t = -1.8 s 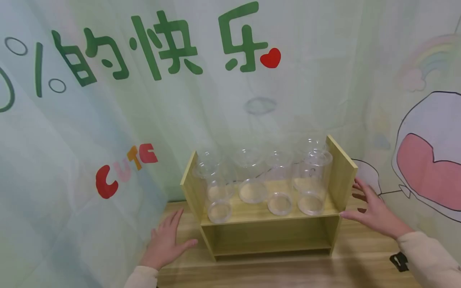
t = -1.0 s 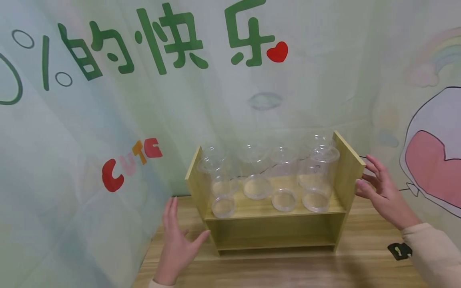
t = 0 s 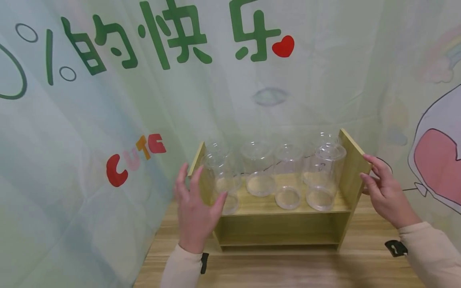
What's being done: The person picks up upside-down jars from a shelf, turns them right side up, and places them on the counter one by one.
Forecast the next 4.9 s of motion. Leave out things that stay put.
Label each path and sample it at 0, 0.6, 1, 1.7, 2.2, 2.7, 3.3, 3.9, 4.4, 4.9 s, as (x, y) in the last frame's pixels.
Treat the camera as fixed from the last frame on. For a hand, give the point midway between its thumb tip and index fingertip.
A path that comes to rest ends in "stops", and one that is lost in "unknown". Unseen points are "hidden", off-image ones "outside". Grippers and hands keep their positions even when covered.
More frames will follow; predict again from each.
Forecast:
clear plastic jar with lid: (223, 182) (223, 182) (223, 182) (220, 185) (221, 185) (222, 185) (224, 189) (225, 198) (234, 210) (246, 221)
left hand: (206, 179) (215, 169) (215, 166) (216, 165) (216, 165) (212, 165) (210, 169) (207, 182) (209, 196) (216, 209)

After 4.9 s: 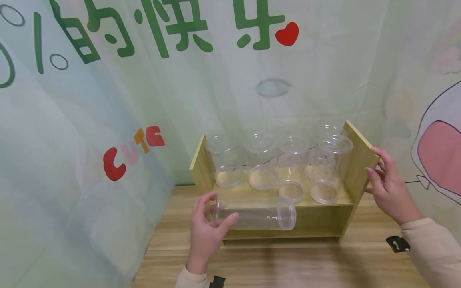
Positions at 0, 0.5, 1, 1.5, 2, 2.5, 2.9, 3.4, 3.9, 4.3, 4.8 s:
clear plastic jar with lid: (252, 214) (258, 221) (263, 225) (268, 227) (273, 229) (281, 230) (288, 232) (296, 235) (300, 237) (302, 239) (306, 240)
left hand: (220, 203) (223, 212) (227, 219) (232, 220) (237, 222) (242, 224) (250, 228) (259, 236) (267, 238) (270, 239) (272, 241)
right hand: (358, 158) (358, 157) (357, 157) (363, 171) (341, 213) (308, 229) (302, 228) (303, 228) (306, 231) stops

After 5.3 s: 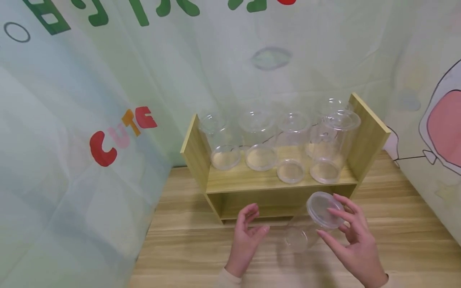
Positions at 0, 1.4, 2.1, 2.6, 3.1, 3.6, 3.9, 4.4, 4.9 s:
clear plastic jar with lid: (312, 223) (323, 235) (325, 238) (328, 242) (328, 244) stops
left hand: (254, 215) (183, 168) (187, 153) (188, 154) (189, 155) (186, 152) (183, 151) (183, 152) (186, 153)
right hand: (312, 221) (317, 229) (320, 233) (321, 235) (322, 237) (322, 240) (321, 241) (321, 241) (338, 218)

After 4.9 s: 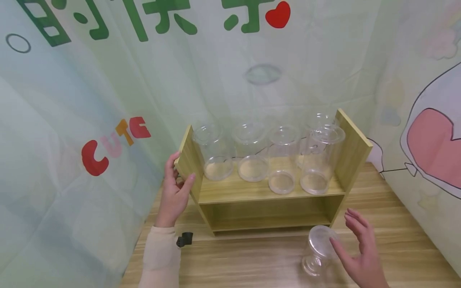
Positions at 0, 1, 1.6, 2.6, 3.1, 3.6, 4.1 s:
clear plastic jar with lid: (321, 159) (321, 159) (321, 159) (322, 161) (325, 160) (334, 163) (343, 169)
right hand: (326, 226) (323, 170) (319, 147) (312, 141) (318, 148) (331, 153) (342, 161)

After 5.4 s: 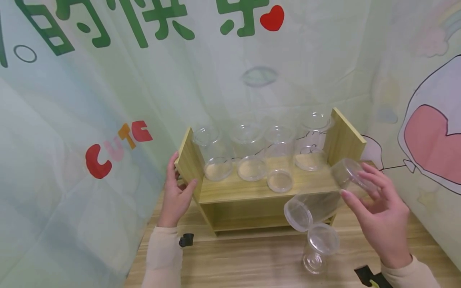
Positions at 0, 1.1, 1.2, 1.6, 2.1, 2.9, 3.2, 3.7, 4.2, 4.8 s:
clear plastic jar with lid: (330, 196) (320, 207) (319, 207) (315, 209) (308, 214) (298, 220) (294, 220) (278, 214) (268, 213) (262, 215)
left hand: (180, 165) (180, 199) (187, 204) (226, 222) (253, 229) (255, 229) (252, 229) (236, 221) (227, 216) (225, 212)
right hand: (339, 183) (338, 195) (337, 195) (335, 196) (330, 202) (318, 210) (316, 211) (318, 211) (322, 215) (323, 209)

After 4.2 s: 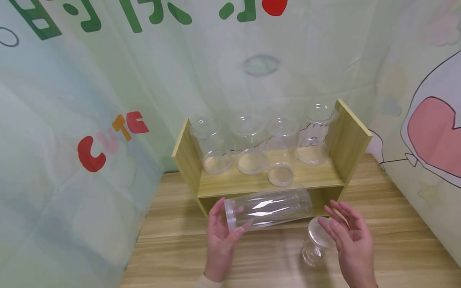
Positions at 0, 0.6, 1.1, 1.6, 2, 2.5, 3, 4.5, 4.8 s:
clear plastic jar with lid: (268, 209) (262, 211) (264, 216) (268, 219) (270, 223) (277, 227) (279, 230) (283, 231) (283, 231)
left hand: (226, 212) (224, 208) (234, 212) (247, 212) (256, 215) (267, 218) (273, 221) (281, 225) (277, 221)
right hand: (324, 211) (325, 205) (347, 170) (353, 155) (352, 144) (354, 131) (353, 133) stops

